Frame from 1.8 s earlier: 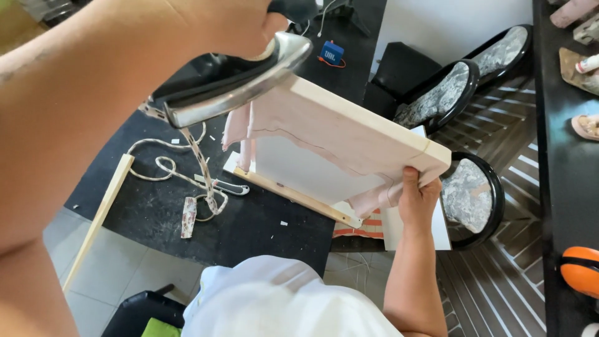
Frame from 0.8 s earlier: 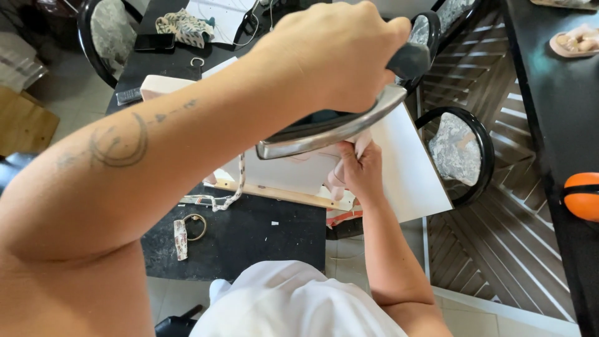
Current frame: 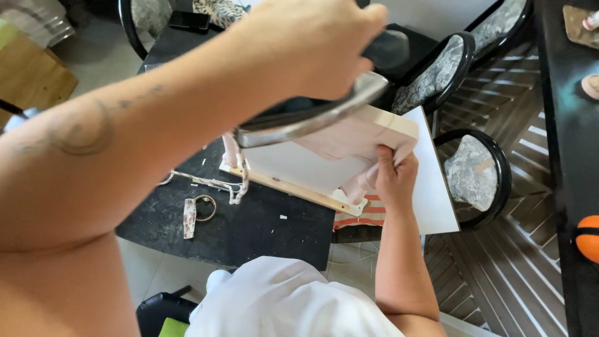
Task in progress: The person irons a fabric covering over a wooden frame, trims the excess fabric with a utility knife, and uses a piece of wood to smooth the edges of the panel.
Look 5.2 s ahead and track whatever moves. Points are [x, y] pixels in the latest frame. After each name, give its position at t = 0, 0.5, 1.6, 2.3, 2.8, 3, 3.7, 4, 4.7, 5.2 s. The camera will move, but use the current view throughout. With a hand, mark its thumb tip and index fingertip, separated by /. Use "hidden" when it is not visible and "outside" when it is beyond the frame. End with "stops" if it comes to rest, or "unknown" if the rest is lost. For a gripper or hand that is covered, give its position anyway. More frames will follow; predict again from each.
black and chrome clothes iron: [316, 101] [215, 76] [342, 99] [389, 115] [402, 119] [403, 118] [382, 111] [310, 90] [331, 99] [428, 133]
pale pink cloth: [342, 140] [314, 123] [328, 141] [316, 140] [333, 145] [334, 145] [332, 147] [332, 135] [330, 143] [261, 78]
white panel with wooden rail: [314, 164] [302, 155] [302, 162] [296, 159] [310, 161] [311, 161] [309, 161] [303, 157] [305, 159] [322, 170]
left hand: [366, 66]/[355, 34] [280, 46]/[273, 27] [404, 93]/[373, 53] [460, 119]/[444, 72] [479, 120]/[461, 77] [478, 120]/[460, 78] [461, 103]/[441, 63] [384, 69]/[359, 34] [402, 86]/[372, 50] [508, 136]/[496, 98]
right hand: [384, 147]/[380, 152] [386, 143]/[385, 143] [380, 145]/[376, 151] [368, 140]/[367, 158] [381, 141]/[381, 136] [381, 139]/[381, 131] [385, 141]/[381, 138] [386, 144]/[383, 154] [382, 145]/[380, 145] [385, 140]/[377, 136]

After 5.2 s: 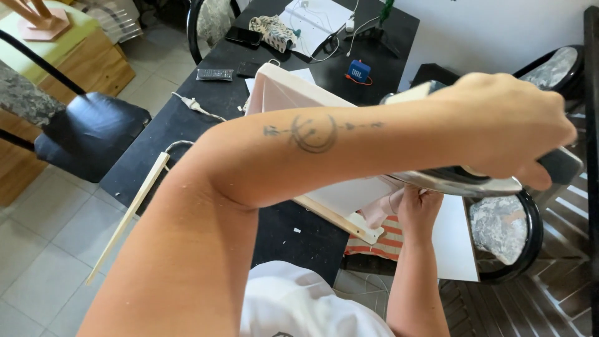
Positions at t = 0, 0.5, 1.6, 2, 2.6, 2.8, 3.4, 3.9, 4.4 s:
black and chrome clothes iron: [461, 172] [407, 137] [288, 75] [281, 73] [274, 81] [284, 67] [291, 89] [311, 97] [349, 109]
pale pink cloth: [304, 96] [366, 172] [350, 141] [347, 139] [348, 142] [348, 139] [352, 143] [356, 148] [366, 156]
white panel with wooden rail: [346, 192] [334, 178] [329, 166] [331, 165] [331, 167] [330, 164] [331, 166] [332, 167] [334, 172]
left hand: [544, 187]/[535, 148] [491, 137]/[469, 101] [350, 38]/[326, 27] [342, 37]/[317, 21] [331, 54]/[306, 34] [343, 34]/[325, 10] [352, 70]/[324, 47] [381, 86]/[354, 52] [418, 97]/[399, 62]
right hand: [414, 173]/[406, 168] [414, 173]/[410, 177] [418, 174]/[421, 164] [419, 175]/[420, 169] [417, 175]/[420, 166] [418, 174]/[421, 166] [418, 174]/[422, 165] [417, 173]/[421, 166] [414, 174]/[416, 168]

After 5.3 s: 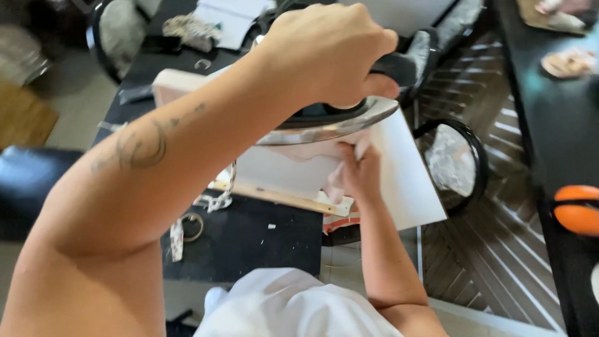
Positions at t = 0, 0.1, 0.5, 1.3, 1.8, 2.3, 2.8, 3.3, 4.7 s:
black and chrome clothes iron: [326, 114] [334, 121] [336, 117] [341, 121] [245, 99] [180, 78] [164, 76] [246, 90] [367, 121]
pale pink cloth: [299, 152] [304, 155] [294, 153] [205, 97] [300, 135] [279, 124] [278, 122] [297, 134] [215, 99]
white panel with wooden rail: [285, 168] [283, 170] [279, 166] [283, 169] [274, 159] [272, 153] [267, 152] [275, 157] [286, 178]
left hand: [396, 90]/[364, 60] [402, 102]/[372, 67] [409, 93]/[375, 66] [409, 97]/[386, 69] [300, 58]/[273, 34] [223, 25]/[200, 4] [205, 21]/[173, 6] [307, 56]/[278, 30] [432, 108]/[411, 79]
right hand: [342, 144]/[337, 146] [341, 141]/[341, 148] [333, 143]/[338, 154] [343, 138]/[352, 163] [348, 139]/[352, 133] [351, 135]/[355, 127] [350, 138]/[355, 126] [349, 142]/[351, 138] [344, 141]/[345, 134]

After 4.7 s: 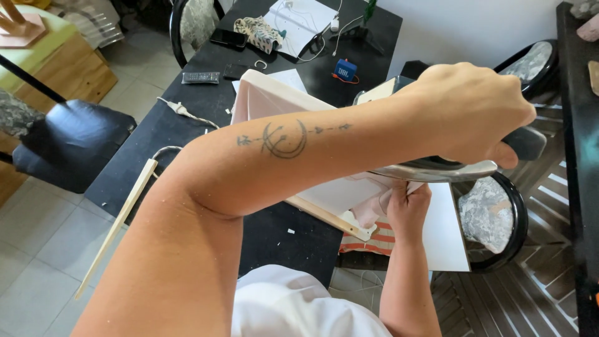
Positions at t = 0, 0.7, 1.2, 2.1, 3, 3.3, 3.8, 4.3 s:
black and chrome clothes iron: [438, 159] [438, 164] [404, 146] [262, 76] [176, 159] [158, 177] [166, 199] [173, 208]
pale pink cloth: [285, 101] [288, 103] [364, 177] [335, 142] [355, 135] [360, 133] [357, 137] [375, 141]
white panel with wooden rail: [329, 191] [331, 194] [323, 183] [318, 166] [331, 165] [330, 157] [310, 158] [330, 167]
left hand: [514, 164]/[496, 131] [513, 167]/[496, 134] [479, 141]/[460, 102] [321, 42]/[293, 22] unknown
right hand: [398, 171]/[399, 165] [400, 172]/[396, 171] [402, 174]/[400, 174] [404, 174]/[406, 168] [424, 181]/[429, 163] [415, 179]/[427, 165] [392, 186]/[436, 177] [428, 199]/[443, 193]

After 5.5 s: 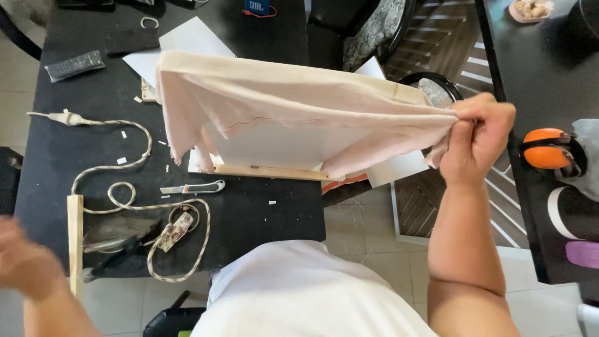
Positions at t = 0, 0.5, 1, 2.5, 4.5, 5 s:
pale pink cloth: [304, 101] [332, 92] [313, 85] [288, 94] [122, 166] [149, 145]
white panel with wooden rail: [281, 136] [308, 134] [298, 134] [310, 140] hidden hidden
long wooden stick: [76, 257] [76, 257] [76, 257] [76, 257] [76, 257] [98, 257]
left hand: [29, 205]/[34, 215] [326, 135]/[326, 98] [314, 74]/[307, 84] [391, 96]/[412, 115] [70, 202]/[73, 203] [103, 241]/[81, 237]
right hand: [466, 122]/[465, 116] [454, 78]/[458, 83] [440, 20]/[435, 38] [474, 79]/[475, 81] unknown

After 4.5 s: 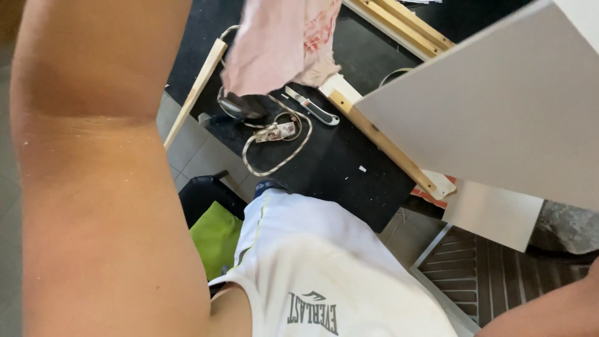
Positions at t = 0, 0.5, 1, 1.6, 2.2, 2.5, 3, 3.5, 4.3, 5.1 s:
pale pink cloth: [281, 42] [315, 41] stops
white panel with wooden rail: hidden hidden [498, 137] [517, 141] [536, 147] [559, 146] [580, 156] [571, 149] [561, 166] [561, 173]
long wooden stick: [192, 98] [200, 101] outside outside outside outside outside outside outside outside
left hand: [231, 46]/[231, 48] [214, 92]/[201, 76] [175, 9]/outside [535, 43]/outside [544, 194]/outside [584, 208]/outside [597, 232]/outside outside [548, 165]/outside [499, 116]/[575, 30]

